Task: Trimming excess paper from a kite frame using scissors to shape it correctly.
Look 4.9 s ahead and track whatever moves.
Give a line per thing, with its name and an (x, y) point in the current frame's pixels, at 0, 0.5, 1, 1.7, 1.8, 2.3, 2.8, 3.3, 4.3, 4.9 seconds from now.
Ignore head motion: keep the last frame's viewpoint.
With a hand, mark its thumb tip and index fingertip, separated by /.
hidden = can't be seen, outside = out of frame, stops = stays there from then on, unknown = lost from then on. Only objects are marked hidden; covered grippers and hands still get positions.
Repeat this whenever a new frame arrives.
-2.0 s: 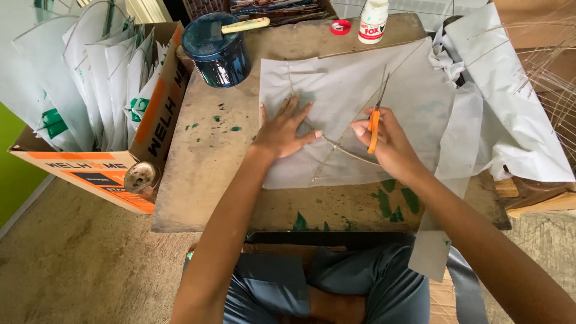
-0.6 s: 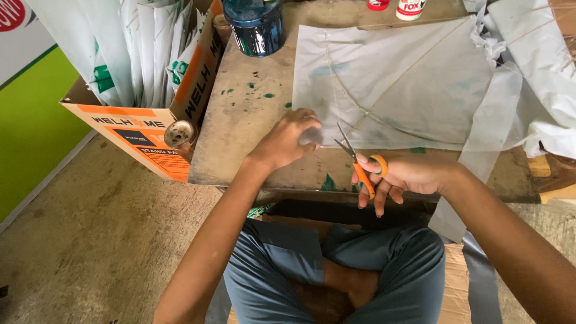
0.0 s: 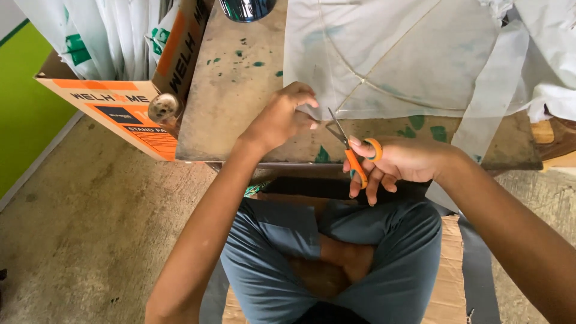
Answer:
orange-handled scissors: (350, 151) (348, 152) (347, 141) (339, 133) (338, 132) (337, 129) (336, 122) stops
white paper kite with bamboo frame: (389, 52) (379, 57) (379, 60) (381, 56) stops
left hand: (317, 125)/(318, 105) (311, 118)/(314, 110) (314, 108)/(315, 108) (315, 114)/(315, 114) (315, 115)/(315, 113) (312, 114)/(312, 116) (313, 114)/(314, 115) (313, 115)/(311, 116) stops
right hand: (353, 136)/(347, 178) (357, 139)/(341, 169) (354, 126)/(343, 163) (336, 132)/(337, 163) (334, 133)/(336, 163) (330, 132)/(334, 160) (328, 123)/(332, 151) (326, 124)/(332, 153) (328, 121)/(332, 151) (326, 126)/(333, 153)

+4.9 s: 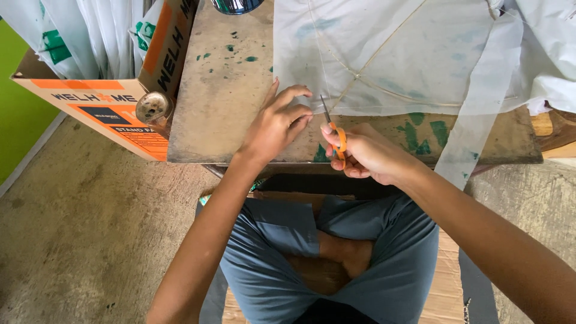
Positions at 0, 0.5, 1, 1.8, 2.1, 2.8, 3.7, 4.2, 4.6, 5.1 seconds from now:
orange-handled scissors: (331, 126) (331, 128) (332, 125) (331, 124) (330, 123) (334, 121) (351, 136) (348, 137) (331, 109) (326, 109)
white paper kite with bamboo frame: (378, 50) (379, 51) (379, 50) (377, 52) (376, 53) (375, 55) (375, 62) (376, 63) (377, 49) (373, 47)
left hand: (309, 119)/(308, 120) (310, 119)/(309, 121) (310, 119)/(309, 119) (310, 122)/(310, 122) (310, 122)/(310, 121) (312, 120)/(311, 120) (317, 132)/(316, 133) (316, 128)/(315, 130) (302, 107)/(304, 99) (304, 104)/(303, 102)
right hand: (323, 127)/(331, 155) (321, 125)/(330, 155) (324, 124)/(331, 152) (321, 120)/(329, 152) (322, 117)/(328, 149) (329, 114)/(335, 145) (352, 125)/(360, 158) (350, 131)/(353, 160) (324, 103)/(328, 133) (321, 98)/(325, 127)

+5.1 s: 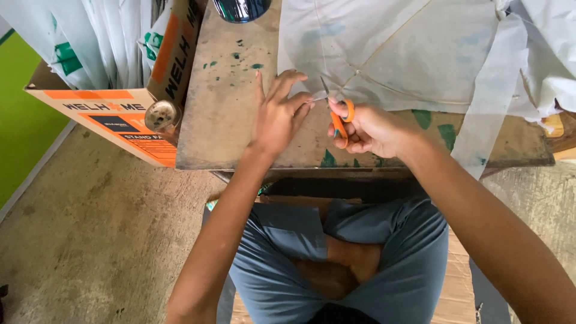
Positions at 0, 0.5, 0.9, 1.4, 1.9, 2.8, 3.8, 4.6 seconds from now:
orange-handled scissors: (334, 109) (328, 115) (338, 129) (460, 51) (443, 41) (438, 31) (442, 28) (437, 26)
white paper kite with bamboo frame: (381, 47) (390, 44) (390, 46) (393, 47) (393, 43) (387, 60) (392, 56) (389, 67)
left hand: (311, 104)/(310, 102) (301, 107)/(305, 105) (298, 114)/(306, 109) (310, 99)/(309, 97) (325, 110)/(316, 101) (345, 105)/(346, 80) (355, 115)/(358, 88) (356, 93)/(352, 92)
right hand: (329, 98)/(333, 127) (314, 114)/(320, 141) (331, 126)/(336, 155) (456, 39)/(436, 50) (414, 56)/(429, 52) (412, 46)/(424, 36) (416, 45)/(432, 34) (413, 43)/(425, 34)

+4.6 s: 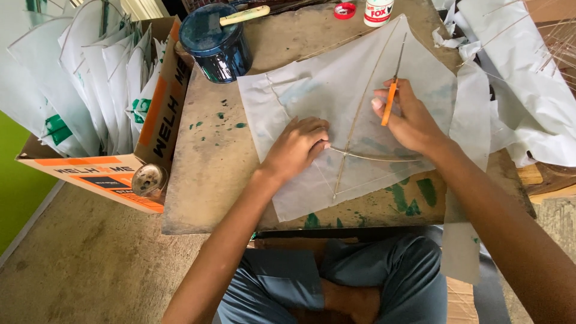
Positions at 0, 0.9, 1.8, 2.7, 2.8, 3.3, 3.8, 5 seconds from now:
orange-handled scissors: (393, 85) (394, 83) (363, 155) (365, 179) (360, 178) (345, 174) (335, 158) (338, 160)
white paper kite with bamboo frame: (356, 121) (367, 104) (364, 105) (363, 104) (362, 103) (361, 98) (364, 93) (362, 93)
left hand: (328, 145)/(325, 144) (346, 129)/(342, 127) (325, 187)/(323, 173) (326, 170)/(322, 168) (324, 169)/(321, 170) (317, 161)/(318, 161) (310, 152)/(312, 153) (307, 151)/(307, 156)
right hand: (373, 101)/(385, 89) (373, 99)/(384, 87) (371, 158)/(362, 181) (375, 165)/(373, 209) (366, 162)/(360, 202) (349, 162)/(337, 188) (335, 156)/(330, 181) (340, 150)/(335, 181)

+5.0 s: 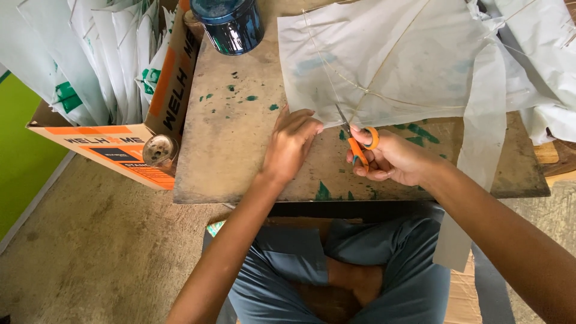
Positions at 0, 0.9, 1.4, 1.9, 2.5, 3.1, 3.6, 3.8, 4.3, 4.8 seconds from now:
orange-handled scissors: (352, 137) (352, 138) (351, 138) (352, 142) (348, 142) (346, 141) (344, 141) (342, 139) (340, 135) (337, 131)
white paper kite with bamboo frame: (381, 65) (380, 66) (383, 67) (382, 66) (378, 64) (378, 66) (382, 65) (383, 63) (388, 53) (384, 47)
left hand: (319, 127)/(320, 131) (315, 123)/(318, 131) (314, 124)/(318, 132) (306, 114)/(293, 94) (298, 125)/(298, 114) (297, 129)/(300, 119) (295, 127)/(300, 118) (294, 126)/(298, 117) (312, 127)/(313, 104) (312, 128)/(315, 123)
right hand: (355, 125)/(348, 159) (353, 127)/(352, 162) (349, 128)/(351, 160) (343, 139)/(352, 166) (345, 135)/(348, 166) (347, 129)/(343, 162) (335, 140)/(342, 167) (331, 138)/(338, 166) (329, 136)/(337, 163) (326, 136)/(334, 163)

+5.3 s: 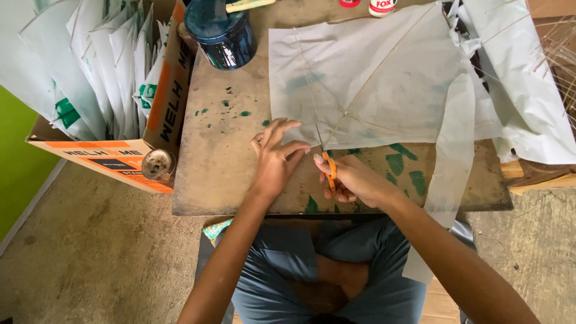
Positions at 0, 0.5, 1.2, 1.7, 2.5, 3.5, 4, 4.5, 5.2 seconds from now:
left hand: (308, 148)/(308, 150) (308, 153)/(308, 152) (306, 152)/(308, 153) (307, 155)/(306, 155) (279, 133)/(255, 115) (278, 141)/(276, 125) (279, 140)/(276, 125) (278, 141)/(277, 126) (277, 146)/(282, 136)

